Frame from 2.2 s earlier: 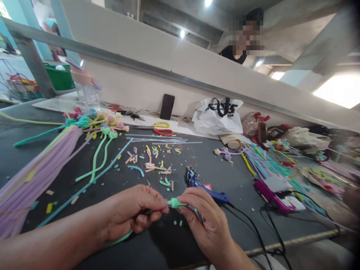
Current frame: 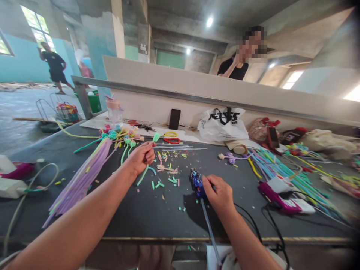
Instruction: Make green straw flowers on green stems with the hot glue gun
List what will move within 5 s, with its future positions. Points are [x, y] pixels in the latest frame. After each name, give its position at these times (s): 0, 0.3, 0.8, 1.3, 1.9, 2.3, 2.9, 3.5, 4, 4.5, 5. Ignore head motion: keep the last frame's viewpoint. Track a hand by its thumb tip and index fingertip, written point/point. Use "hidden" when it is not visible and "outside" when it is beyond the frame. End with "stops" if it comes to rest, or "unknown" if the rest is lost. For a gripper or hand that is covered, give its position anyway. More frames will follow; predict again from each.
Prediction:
green straw flower on green stem: [147, 163] [149, 165] [151, 171] [157, 181] [168, 189] [165, 190] [167, 188] [166, 186] [172, 192] [171, 193] [173, 196]
left hand: [154, 145]/[155, 147] [153, 149]/[152, 151] [159, 154]/[158, 154] [173, 167]/[172, 171] [183, 180]/[181, 186] [184, 177]/[180, 185] [185, 177]/[182, 184] [182, 175]/[181, 181] [186, 175]/[183, 181] [182, 174]/[182, 182] [185, 179]/[182, 187]
right hand: [204, 179]/[205, 189] [199, 180]/[200, 188] [191, 185]/[188, 185] [188, 174]/[185, 175] [190, 183]/[188, 176] [189, 184]/[188, 182] [190, 185]/[188, 184] [187, 185]/[191, 169] [188, 180]/[188, 180] [186, 179]/[186, 181] [186, 181]/[187, 184]

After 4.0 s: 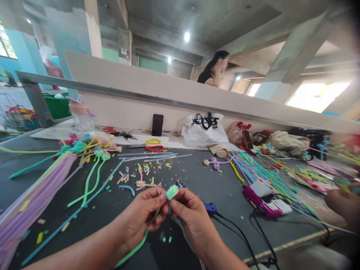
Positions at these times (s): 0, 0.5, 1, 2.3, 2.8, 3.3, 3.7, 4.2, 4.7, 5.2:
green straw flower on green stem: [151, 223] [150, 223] [151, 227] [146, 216] [145, 226] [142, 229] [143, 233] [146, 228] [147, 223] [134, 215]
left hand: [168, 195]/[165, 203] [163, 194]/[164, 204] [167, 200]/[164, 211] [163, 191]/[158, 205] [167, 197]/[159, 211] [162, 197]/[160, 206] [165, 201]/[161, 212] [163, 199]/[161, 205] [163, 195]/[159, 203] [146, 180]/[141, 185]
right hand: [170, 202]/[171, 200] [168, 201]/[169, 202] [168, 203]/[170, 205] [183, 196]/[181, 195] [181, 195]/[179, 199] [183, 192]/[180, 196] [169, 208]/[166, 194] [175, 193]/[177, 202] [178, 190]/[178, 197] [154, 209]/[144, 208]

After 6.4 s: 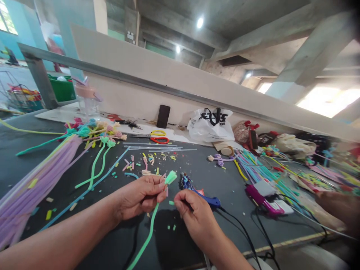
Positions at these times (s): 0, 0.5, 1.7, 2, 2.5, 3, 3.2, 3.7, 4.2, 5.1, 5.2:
green straw flower on green stem: [154, 214] [149, 216] [149, 208] [148, 213] [147, 211] [146, 212] [146, 212] [146, 213] [146, 211] [140, 195] [139, 195]
blue hot glue gun: [197, 194] [197, 194] [208, 196] [199, 202] [201, 204] [197, 205] [197, 205] [197, 206] [198, 203] [201, 191] [201, 191]
left hand: [168, 185]/[162, 193] [167, 186]/[162, 192] [164, 179]/[160, 183] [166, 179]/[161, 187] [166, 180]/[161, 186] [167, 179]/[161, 190] [167, 180]/[161, 192] [167, 179]/[161, 191] [166, 179]/[160, 191] [155, 166]/[154, 170] [155, 165]/[152, 169]
right hand: [176, 200]/[175, 208] [176, 199]/[170, 201] [201, 200]/[201, 196] [199, 207]/[196, 200] [199, 208]/[196, 201] [196, 209]/[194, 207] [195, 208]/[197, 210] [197, 207]/[204, 215] [199, 206]/[203, 211] [191, 187]/[181, 182] [173, 190]/[165, 190]

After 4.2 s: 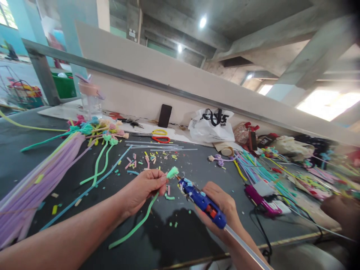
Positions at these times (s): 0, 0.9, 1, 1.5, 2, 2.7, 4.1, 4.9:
green straw flower on green stem: [150, 208] [144, 193] [143, 192] [150, 204] [162, 211] [155, 218] [151, 220] [146, 221]
blue hot glue gun: [201, 201] [201, 190] stops
short green straw piece: hidden hidden hidden hidden [172, 196] [182, 190] [180, 193] [178, 193]
left hand: [170, 177]/[163, 189] [159, 165]/[157, 168] [158, 163]/[156, 167] [168, 177]/[164, 183] [172, 182]/[169, 189] [175, 189]/[170, 196] [174, 199]/[171, 202] [173, 197]/[169, 201]
right hand: [201, 204]/[205, 209] [193, 186]/[183, 181] [175, 188]/[167, 188] [175, 197]/[168, 199] [173, 198]/[171, 200] [191, 189]/[190, 193] [188, 195]/[188, 197] [186, 194]/[186, 193]

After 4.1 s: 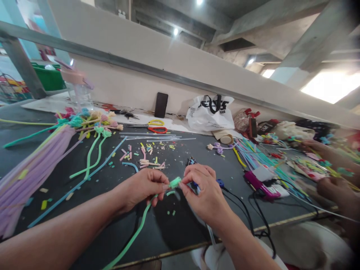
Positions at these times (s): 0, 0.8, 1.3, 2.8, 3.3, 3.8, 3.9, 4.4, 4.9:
green straw flower on green stem: [147, 211] [141, 211] [140, 213] [162, 210] [154, 200] [140, 205] [140, 205] [139, 200] [140, 200]
blue hot glue gun: [197, 178] [197, 178] [197, 178] [197, 178] [197, 178] [198, 176] [199, 175] [218, 173] [207, 192]
left hand: [171, 188]/[168, 192] [169, 186]/[166, 191] [170, 187]/[167, 192] [172, 183]/[169, 188] [166, 172]/[162, 178] [170, 181]/[163, 187] [169, 181]/[162, 187] [169, 175]/[162, 183] [168, 173]/[162, 182]
right hand: [185, 184]/[185, 186] [183, 183]/[183, 182] [180, 187]/[176, 171] [162, 195]/[161, 202] [182, 183]/[176, 182] [210, 182]/[201, 169] [211, 184]/[200, 168] [205, 176]/[205, 171] [203, 197]/[198, 189]

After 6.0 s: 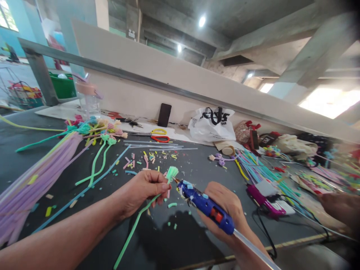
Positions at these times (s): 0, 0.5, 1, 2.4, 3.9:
green straw flower on green stem: [141, 211] [143, 210] [142, 212] [142, 213] [116, 175]
blue hot glue gun: [206, 205] [214, 199] [207, 201] [206, 202] [199, 192]
left hand: [172, 186]/[165, 194] [171, 184]/[165, 192] [171, 185]/[165, 194] [171, 186]/[165, 194] [142, 150]/[141, 154]
right hand: [203, 207]/[210, 213] [204, 202]/[212, 209] [203, 204]/[212, 213] [201, 206]/[211, 213] [148, 192]/[140, 195]

